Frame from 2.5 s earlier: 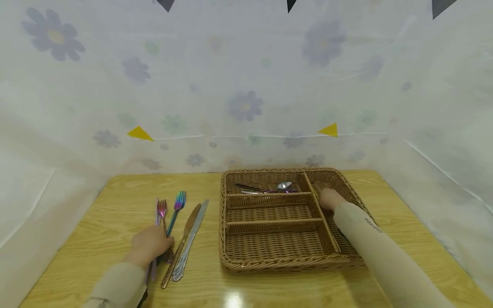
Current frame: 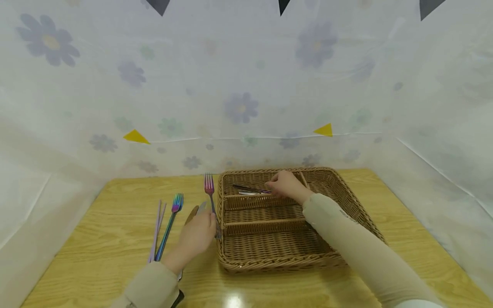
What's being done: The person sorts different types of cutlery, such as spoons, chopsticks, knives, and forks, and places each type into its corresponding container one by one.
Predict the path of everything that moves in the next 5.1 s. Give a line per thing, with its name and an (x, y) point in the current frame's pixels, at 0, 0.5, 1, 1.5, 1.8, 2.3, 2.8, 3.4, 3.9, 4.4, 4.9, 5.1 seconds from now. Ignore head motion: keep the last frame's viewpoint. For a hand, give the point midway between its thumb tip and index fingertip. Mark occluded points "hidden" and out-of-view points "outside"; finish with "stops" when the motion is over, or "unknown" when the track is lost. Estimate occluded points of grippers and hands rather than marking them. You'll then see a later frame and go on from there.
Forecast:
purple fork: (213, 205) (232, 207) (251, 204) (259, 202) (283, 196) (316, 191) (325, 202) (315, 196) stops
left hand: (216, 222) (235, 221) (254, 220) (247, 223) (193, 228) (166, 241) (166, 242) (165, 242) (165, 241) (170, 233) (176, 225) (183, 225)
right hand: (270, 188) (258, 192) (251, 197) (257, 195) (280, 189) (312, 184) (322, 200) (319, 208) (321, 206) (321, 201) (321, 199) (320, 193)

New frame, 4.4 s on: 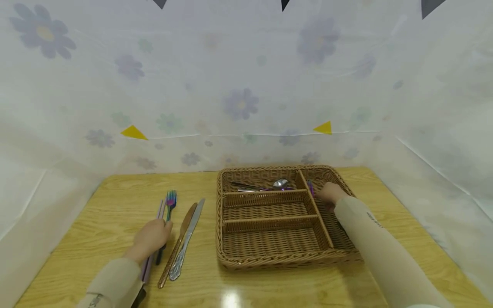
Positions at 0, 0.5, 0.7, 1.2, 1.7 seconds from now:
rainbow fork: (168, 219) (170, 217) (178, 215) (201, 213) (223, 213)
left hand: (169, 230) (175, 223) (182, 222) (202, 221) (224, 221)
right hand: (320, 199) (320, 197) (318, 191) (299, 181) (276, 190)

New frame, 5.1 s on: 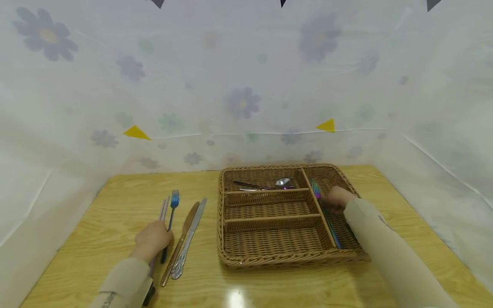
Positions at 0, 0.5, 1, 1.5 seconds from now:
blue fork: (170, 223) (171, 219) (177, 213) (192, 208)
left hand: (168, 237) (177, 235) (181, 226) (197, 218)
right hand: (327, 203) (326, 196) (321, 192) (310, 186)

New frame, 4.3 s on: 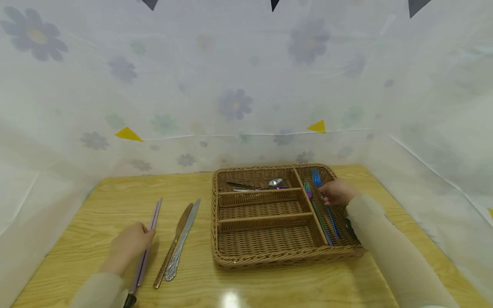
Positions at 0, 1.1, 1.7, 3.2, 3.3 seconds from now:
blue fork: (327, 204) (323, 213) (326, 219) stops
lilac chopstick: (146, 244) (146, 244) (147, 244) (173, 220) hidden
left hand: (153, 237) (146, 252) (149, 257) (176, 226) unknown
right hand: (322, 188) (323, 200) (322, 200) (307, 190) unknown

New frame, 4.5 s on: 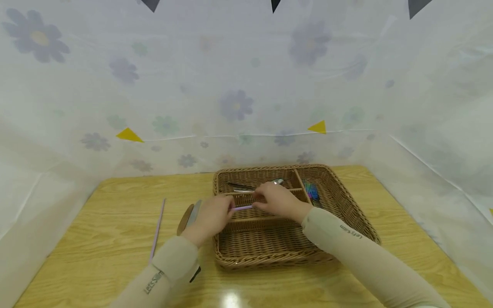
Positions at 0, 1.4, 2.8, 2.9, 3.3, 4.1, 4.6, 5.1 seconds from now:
lilac chopstick: (156, 238) (156, 238) (158, 218) (158, 217) (171, 204) (213, 195) (245, 200) (256, 203)
left hand: (237, 212) (155, 251) (153, 244) (154, 239) (162, 222) (191, 206) (216, 206) (228, 207)
right hand: (255, 203) (269, 212) (271, 204) (271, 204) (271, 204) (251, 195) (248, 201) (248, 207)

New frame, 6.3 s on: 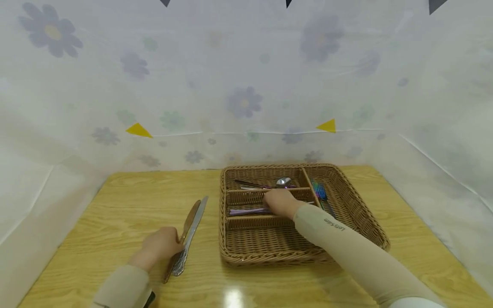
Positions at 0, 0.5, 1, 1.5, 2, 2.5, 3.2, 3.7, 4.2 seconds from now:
gold knife: (183, 239) (182, 239) (175, 233) (175, 227) (180, 220) (178, 218) (185, 204) (195, 202) (211, 205)
left hand: (182, 247) (176, 251) (173, 249) (174, 244) (176, 237) (175, 233) (180, 215) (185, 212) (195, 215)
right hand: (269, 210) (267, 210) (267, 208) (268, 208) (268, 208) (268, 208) (267, 208) (267, 206) (254, 198)

